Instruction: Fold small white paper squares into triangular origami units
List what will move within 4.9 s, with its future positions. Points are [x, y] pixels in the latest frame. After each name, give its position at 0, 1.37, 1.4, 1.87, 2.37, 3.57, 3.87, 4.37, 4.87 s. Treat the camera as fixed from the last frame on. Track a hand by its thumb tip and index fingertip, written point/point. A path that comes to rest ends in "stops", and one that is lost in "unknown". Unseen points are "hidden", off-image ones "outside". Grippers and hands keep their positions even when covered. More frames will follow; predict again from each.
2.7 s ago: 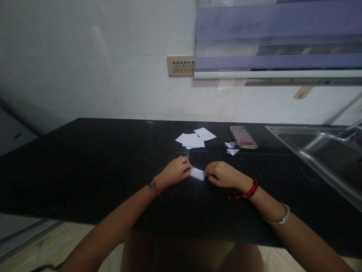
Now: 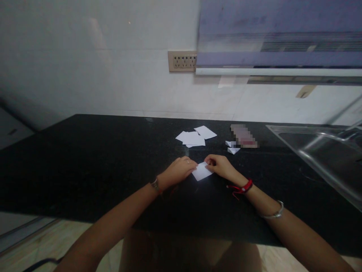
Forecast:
left hand: [195, 170]/[198, 169] [193, 169]/[198, 166] [193, 170]/[198, 167] [193, 169]/[198, 167] [193, 169]/[199, 167] [195, 165]/[186, 166] [192, 166]/[188, 165] [191, 167]/[194, 165] [191, 170]/[196, 169]
right hand: [208, 166]/[204, 163] [205, 172]/[200, 172] [205, 172]/[200, 172] [206, 174]/[200, 174] [208, 175]/[205, 177] [204, 170]/[200, 170] [201, 170]/[197, 169] stops

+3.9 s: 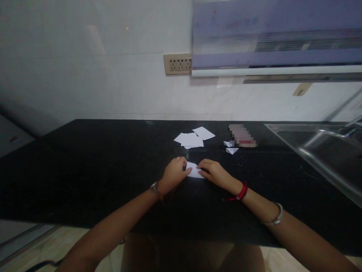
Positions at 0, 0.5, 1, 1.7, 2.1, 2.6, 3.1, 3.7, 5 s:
left hand: [191, 168]/[187, 166] [190, 169]/[193, 166] [190, 172]/[195, 171] [190, 172]/[196, 172] [189, 175]/[196, 173] [186, 175]/[187, 177] [190, 176]/[192, 174] [190, 173]/[191, 173] [188, 172]/[192, 172]

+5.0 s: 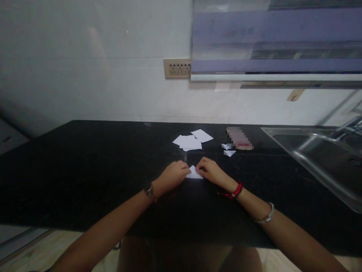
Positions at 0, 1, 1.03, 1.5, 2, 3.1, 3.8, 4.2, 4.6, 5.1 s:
left hand: [187, 174]/[191, 174] [179, 175]/[186, 177] [178, 175]/[185, 177] [181, 178]/[186, 176] [185, 179]/[188, 174] [187, 172]/[187, 172] [185, 178]/[187, 175] [185, 177]/[190, 174] [183, 176]/[191, 174] [181, 175]/[190, 174]

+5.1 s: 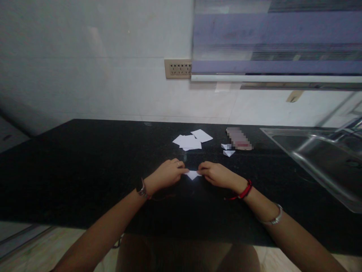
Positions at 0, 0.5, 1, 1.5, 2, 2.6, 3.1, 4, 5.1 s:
small white folded paper: [192, 175] [194, 174] [195, 172] [197, 164] [193, 164] [193, 172] stops
left hand: [181, 174]/[189, 173] [170, 171]/[176, 173] [176, 171]/[178, 172] [180, 169]/[182, 169] [190, 167]/[188, 163] [189, 168]/[188, 166] [190, 165]/[189, 165] [192, 168]/[190, 164] [193, 169]/[191, 163]
right hand: [206, 175]/[197, 175] [207, 174]/[200, 176] [201, 174]/[199, 171] [201, 168]/[204, 168] [199, 170]/[200, 170] [197, 172]/[193, 172] [197, 172]/[193, 172] [194, 175]/[193, 172] [193, 173]/[193, 172]

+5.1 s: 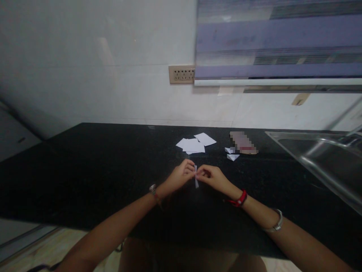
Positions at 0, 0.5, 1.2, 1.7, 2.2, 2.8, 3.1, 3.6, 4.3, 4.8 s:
small white folded paper: [196, 176] [196, 176] [196, 168] [197, 170] [201, 170] [198, 170] [198, 170] [198, 171] [200, 172] [199, 174]
right hand: [196, 177]/[197, 176] [196, 176]/[196, 175] [200, 171]/[197, 169] [199, 170]/[196, 170] [203, 169]/[200, 168] [203, 170]/[199, 169] [202, 170]/[199, 168] [203, 172]/[198, 169] [204, 171]/[201, 171] [203, 172]/[200, 173]

